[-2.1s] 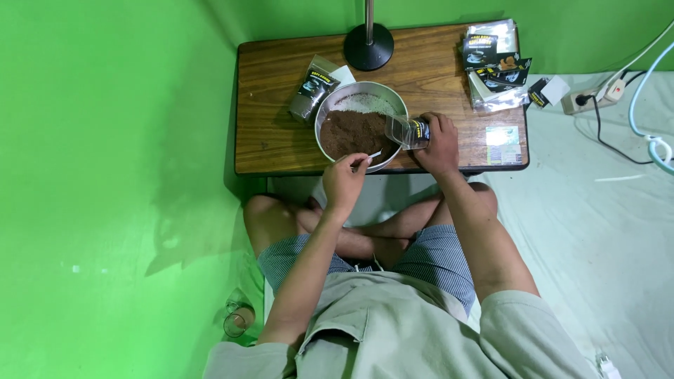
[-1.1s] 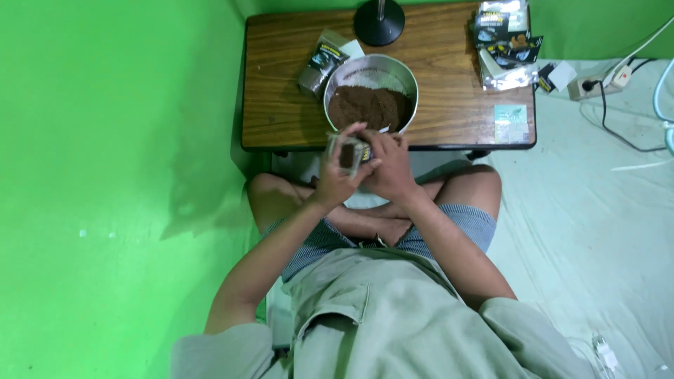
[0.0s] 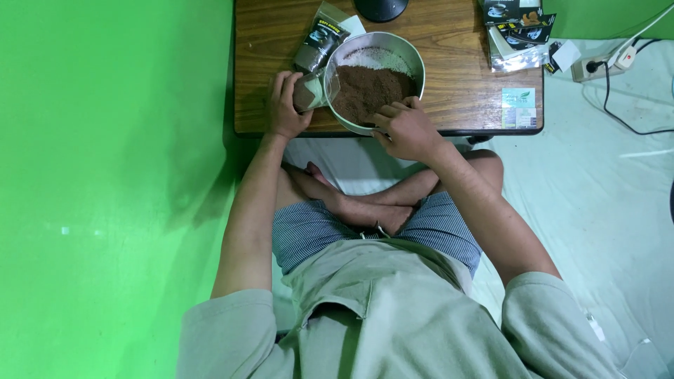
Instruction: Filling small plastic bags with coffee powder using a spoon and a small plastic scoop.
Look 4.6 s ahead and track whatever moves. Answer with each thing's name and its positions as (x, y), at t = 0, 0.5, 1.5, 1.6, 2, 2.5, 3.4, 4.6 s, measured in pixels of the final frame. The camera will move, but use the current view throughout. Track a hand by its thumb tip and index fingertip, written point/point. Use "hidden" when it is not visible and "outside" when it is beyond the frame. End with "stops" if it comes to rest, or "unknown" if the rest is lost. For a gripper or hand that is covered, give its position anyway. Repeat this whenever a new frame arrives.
small white plastic scoop: hidden (382, 122) (383, 128) (381, 130) (374, 116) (394, 92) (393, 97) (368, 88)
left hand: (311, 103)/(304, 75) (314, 105)/(302, 75) (314, 103)/(302, 76) (314, 106)/(303, 77) (313, 106)/(304, 79) (312, 104)/(301, 77) (328, 115)/(304, 82) (324, 120)/(298, 89)
right hand: (374, 131)/(379, 123) (387, 128)/(378, 111) (391, 119)/(388, 121) (394, 119)/(395, 122) (380, 112)/(381, 108) (402, 89)/(398, 75) (402, 97)/(406, 92) (381, 89)/(383, 83)

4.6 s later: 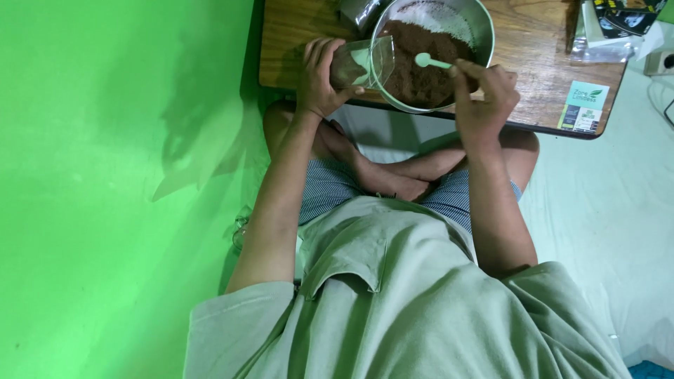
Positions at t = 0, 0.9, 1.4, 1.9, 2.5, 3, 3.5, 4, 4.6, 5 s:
small white plastic scoop: (434, 62) (433, 73) (420, 66) (445, 61) (436, 74) (399, 69) (428, 79) (429, 79) (398, 70) (437, 72)
right hand: (451, 69)/(456, 62) (456, 72)/(458, 70) (445, 65)/(446, 65) (464, 68)/(463, 60) (455, 74)/(458, 67) (422, 79)/(418, 84) (451, 80)/(449, 76) (448, 84)/(447, 81) (421, 78)/(421, 78) (457, 83)/(458, 77)

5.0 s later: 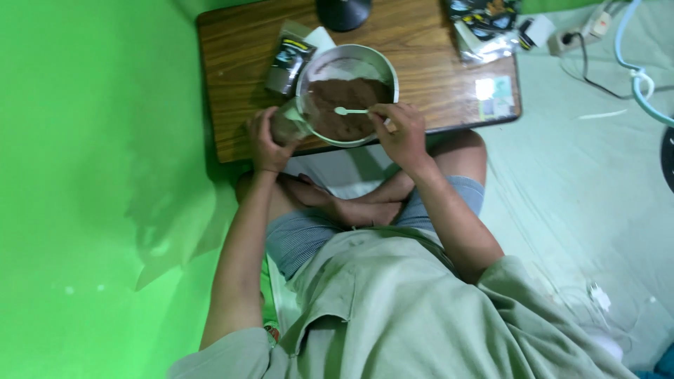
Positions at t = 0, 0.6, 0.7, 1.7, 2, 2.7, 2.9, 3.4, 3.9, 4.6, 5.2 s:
clear coffee pouch with black label: (293, 121) (264, 127) (279, 143) (311, 181) (317, 189) (327, 194) (326, 195) (314, 188) (292, 122) (294, 111) (295, 109)
small white plastic scoop: (352, 111) (365, 106) (366, 107) (377, 108) (381, 90) (378, 85) (378, 84) (378, 82) (382, 82) (384, 80) (385, 76)
left hand: (308, 137)/(279, 107) (290, 130)/(268, 123) (309, 146)/(278, 137) (311, 182)/(319, 177) (314, 187)/(324, 177) (324, 190)/(334, 189) (328, 194)/(338, 195) (334, 191)/(320, 177) (304, 123)/(272, 111) (295, 131)/(280, 92) (289, 125)/(278, 96)
right hand: (373, 113)/(369, 109) (386, 107)/(384, 104) (386, 108)/(384, 106) (400, 108)/(400, 105) (407, 86)/(404, 89) (403, 87)/(400, 90) (403, 85)/(400, 89) (404, 85)/(401, 88) (406, 87)/(405, 91) (409, 86)/(407, 90) (410, 79)/(408, 83)

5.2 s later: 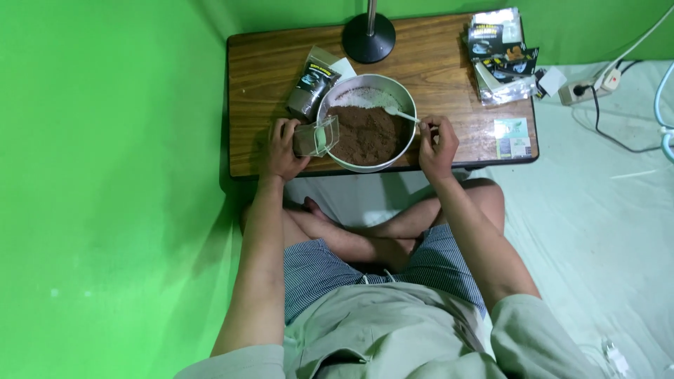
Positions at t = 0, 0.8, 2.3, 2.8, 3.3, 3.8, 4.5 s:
clear coffee pouch with black label: (315, 138) (317, 137) (316, 136) (313, 129) stops
small white plastic scoop: (402, 115) (375, 120) (352, 132) (381, 137) (362, 132) (365, 112) (369, 114)
right hand: (426, 120)/(423, 122) (388, 123)/(383, 122) (381, 145)/(375, 145) (404, 142)/(399, 145) (380, 136)/(382, 134) (376, 116)/(380, 111) (376, 110)/(381, 108)

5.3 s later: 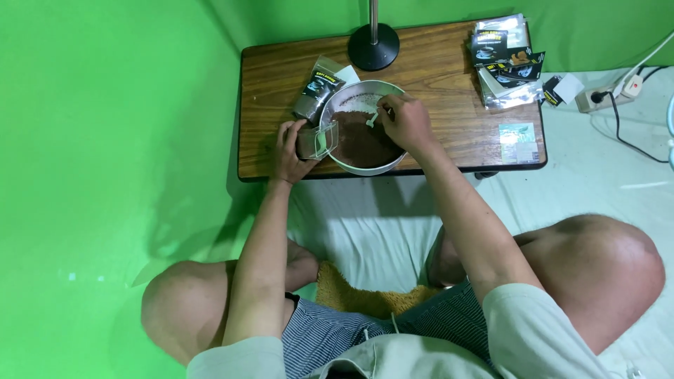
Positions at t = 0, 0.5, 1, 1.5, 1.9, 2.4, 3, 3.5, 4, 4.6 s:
small white plastic scoop: (373, 119) (369, 118) (365, 119) (369, 104) (344, 101) (341, 98) (358, 120) (353, 106) (348, 98) (357, 118)
left hand: (325, 153)/(307, 120) (316, 140)/(306, 121) (312, 132)/(306, 114) (316, 140)/(304, 118) (320, 140)/(305, 118) (320, 141)/(304, 118) (313, 139)/(306, 118) (322, 139)/(304, 120) (318, 140)/(306, 120) (314, 139)/(305, 119)
right hand: (381, 113)/(381, 108) (381, 108)/(377, 105) (379, 111)/(373, 106) (386, 93)/(382, 88) (362, 87)/(357, 80) (357, 90)/(355, 90) (374, 110)/(368, 106) (369, 95)/(363, 92) (367, 86)/(359, 89) (372, 107)/(366, 107)

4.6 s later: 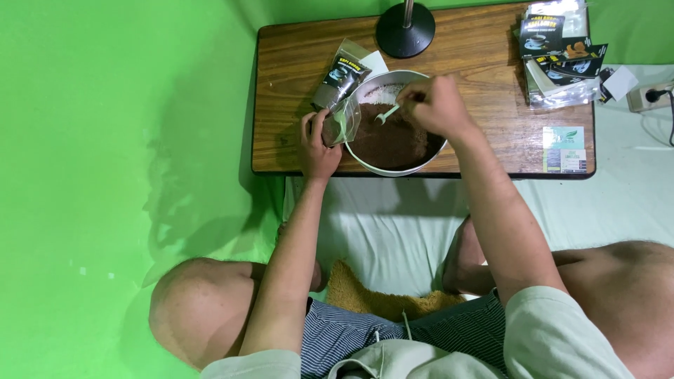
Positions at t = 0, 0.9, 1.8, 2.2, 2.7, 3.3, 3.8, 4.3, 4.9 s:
small white plastic scoop: (389, 113) (375, 99) (394, 102) (357, 119) (375, 137) (397, 105) (352, 115) (379, 127) (394, 104)
right hand: (407, 102)/(399, 101) (398, 88)/(390, 94) (418, 92)/(412, 87) (372, 113)/(365, 114) (391, 129)/(389, 130) (422, 94)/(415, 92) (387, 114)/(368, 107) (393, 118)/(392, 120) (419, 93)/(411, 88)

